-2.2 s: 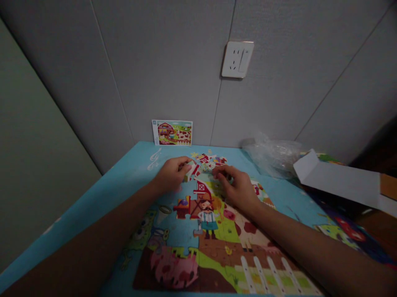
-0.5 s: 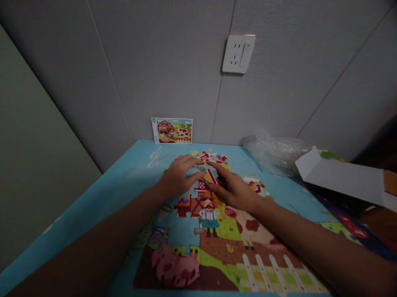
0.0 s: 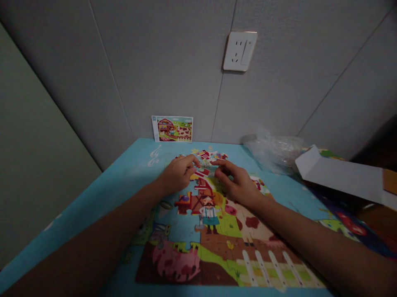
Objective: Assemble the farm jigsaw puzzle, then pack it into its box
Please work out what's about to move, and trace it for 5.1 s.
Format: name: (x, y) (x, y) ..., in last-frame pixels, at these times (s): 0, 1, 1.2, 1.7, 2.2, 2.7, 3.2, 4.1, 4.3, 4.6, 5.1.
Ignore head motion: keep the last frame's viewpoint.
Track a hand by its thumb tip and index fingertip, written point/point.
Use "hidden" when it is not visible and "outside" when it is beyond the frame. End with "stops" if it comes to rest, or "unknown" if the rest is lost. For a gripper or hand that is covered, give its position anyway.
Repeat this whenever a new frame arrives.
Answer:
red barn puzzle piece with white stripe: (199, 174) (191, 181) (191, 181) (190, 183) (189, 184) (191, 184) (191, 183) hidden hidden hidden hidden
green and cream puzzle piece: hidden hidden hidden hidden (224, 167) (224, 167) (224, 167) (209, 170) (206, 176) (204, 175) (198, 192)
left hand: (193, 169)/(198, 167) (190, 173)/(187, 176) (191, 173)/(186, 177) (191, 173)/(182, 179) (190, 175)/(183, 180) (193, 184)/(184, 181) (195, 183)/(188, 182) (204, 177)/(204, 169) (204, 182)/(199, 183) (203, 174)/(200, 179) (202, 187)/(199, 186)
right hand: (217, 172)/(211, 165) (217, 174)/(211, 171) (216, 175)/(210, 172) (216, 177)/(210, 174) (206, 201)/(194, 187) (204, 207)/(194, 200) (205, 195)/(198, 191) (213, 178)/(212, 156) (213, 177)/(213, 157) (209, 179)/(210, 171) (206, 188)/(213, 196)

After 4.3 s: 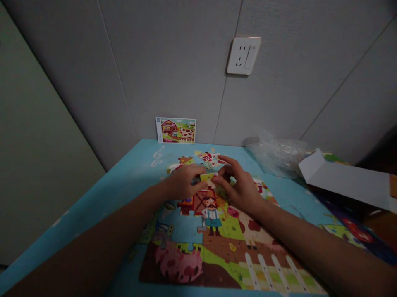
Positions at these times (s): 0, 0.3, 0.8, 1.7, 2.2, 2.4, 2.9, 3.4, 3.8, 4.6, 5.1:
green and cream puzzle piece: (208, 179) (207, 177) (201, 195) (174, 226) (168, 221) (165, 228) stops
left hand: (207, 185)/(201, 185) (206, 176)/(203, 182) (204, 189)/(202, 188) (178, 221)/(164, 219) (172, 217)/(158, 219) (168, 225)/(158, 223) (165, 231)/(157, 225) (168, 232)/(153, 220) (169, 232)/(154, 217) (199, 191)/(202, 172) (183, 167)/(174, 159)
right hand: (215, 180)/(216, 160) (212, 182)/(212, 174) (209, 191)/(215, 199) (208, 199)/(214, 207) (207, 200)/(213, 207) (207, 200)/(212, 208) (207, 199)/(214, 207) (207, 199)/(214, 207) (206, 199)/(214, 207) (228, 171)/(230, 159) (225, 167)/(227, 169)

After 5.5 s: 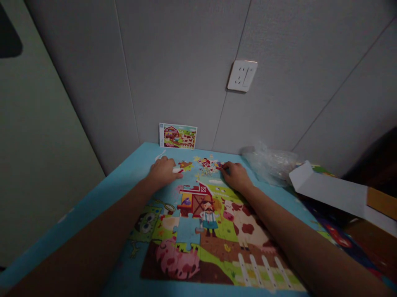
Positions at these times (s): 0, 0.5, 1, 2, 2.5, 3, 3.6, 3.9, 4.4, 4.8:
red puzzle piece with purple patch: (221, 167) (224, 163) (210, 164) (173, 138) (210, 168) (205, 169) (203, 175) (194, 164) (186, 155) (200, 172)
white, green and red puzzle piece: (177, 171) (186, 168) (184, 169) (180, 174) stops
left hand: (182, 174)/(176, 166) (187, 161)/(187, 164) (188, 171)/(193, 160) (171, 145)/(167, 145) (202, 172)/(196, 170) (200, 165)/(200, 155) (199, 172)/(201, 163) (194, 163)/(190, 157) (184, 154)/(177, 149) (197, 169)/(194, 164)
right hand: (224, 169)/(224, 170) (222, 167)/(224, 164) (209, 170)/(208, 173) (223, 170)/(227, 180) (204, 179)/(212, 186) (208, 173)/(212, 185) (208, 171)/(214, 182) (212, 167)/(212, 178) (208, 171)/(217, 184) (201, 180)/(215, 188)

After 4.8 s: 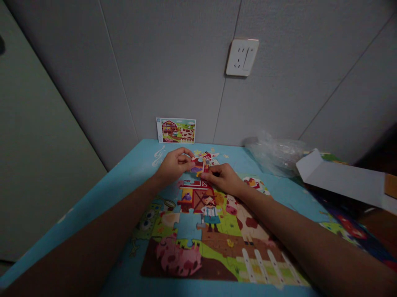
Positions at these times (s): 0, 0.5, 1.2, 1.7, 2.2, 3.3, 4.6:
red puzzle piece with purple patch: (197, 167) (198, 171) (202, 176) (199, 168) (174, 193) (174, 196) (173, 189)
left hand: (196, 164)/(193, 159) (196, 161)/(196, 161) (202, 173)/(206, 163) (200, 174)/(196, 163) (177, 193)/(174, 192) (174, 203)/(167, 197) (185, 187)/(170, 188)
right hand: (201, 175)/(216, 183) (205, 169)/(211, 181) (205, 169)/(213, 180) (206, 170)/(211, 179) (206, 168)/(215, 179) (205, 170)/(214, 180) (204, 171)/(213, 182)

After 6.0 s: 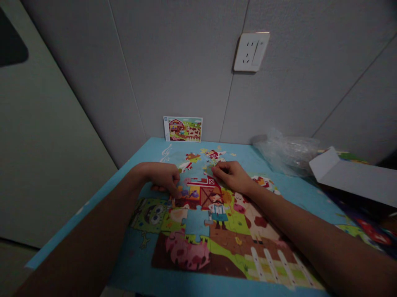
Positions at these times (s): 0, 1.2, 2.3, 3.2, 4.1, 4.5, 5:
left hand: (181, 202)/(169, 191) (184, 212)/(181, 197) (178, 209)/(184, 191) (173, 203)/(173, 193) (176, 209)/(174, 196) (179, 213)/(175, 197) (189, 169)/(180, 161)
right hand: (212, 169)/(223, 179) (211, 169)/(222, 179) (192, 207)/(192, 211) (194, 211)/(181, 211) (187, 264)/(195, 259) (184, 272)/(185, 274) (220, 161)/(221, 154)

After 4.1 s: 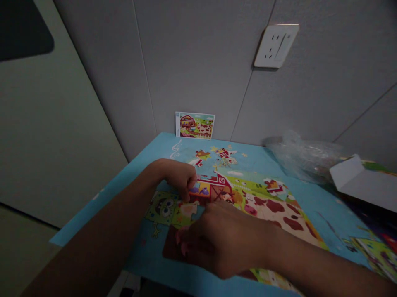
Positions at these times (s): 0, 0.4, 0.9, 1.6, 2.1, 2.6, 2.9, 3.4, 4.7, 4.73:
white, green and red puzzle piece: (197, 163) (197, 163) (195, 163) (215, 165) (210, 164) (197, 165) (194, 175) (193, 178) (207, 160) (204, 156)
left hand: (186, 204)/(184, 191) (189, 208)/(186, 192) (200, 165)/(190, 157) (212, 161)/(213, 158) (205, 160)/(205, 160) (192, 161)/(192, 162) (191, 172)/(188, 171) (193, 184)/(193, 174) (203, 156)/(209, 154) (200, 154)/(205, 151)
right hand: (198, 259)/(206, 254) (195, 266)/(196, 268) (232, 161)/(232, 153) (221, 164)/(223, 170) (218, 168)/(219, 172) (220, 168)/(217, 169) (220, 169)/(216, 169) (221, 169)/(216, 169) (220, 165)/(218, 170) (221, 164)/(218, 170)

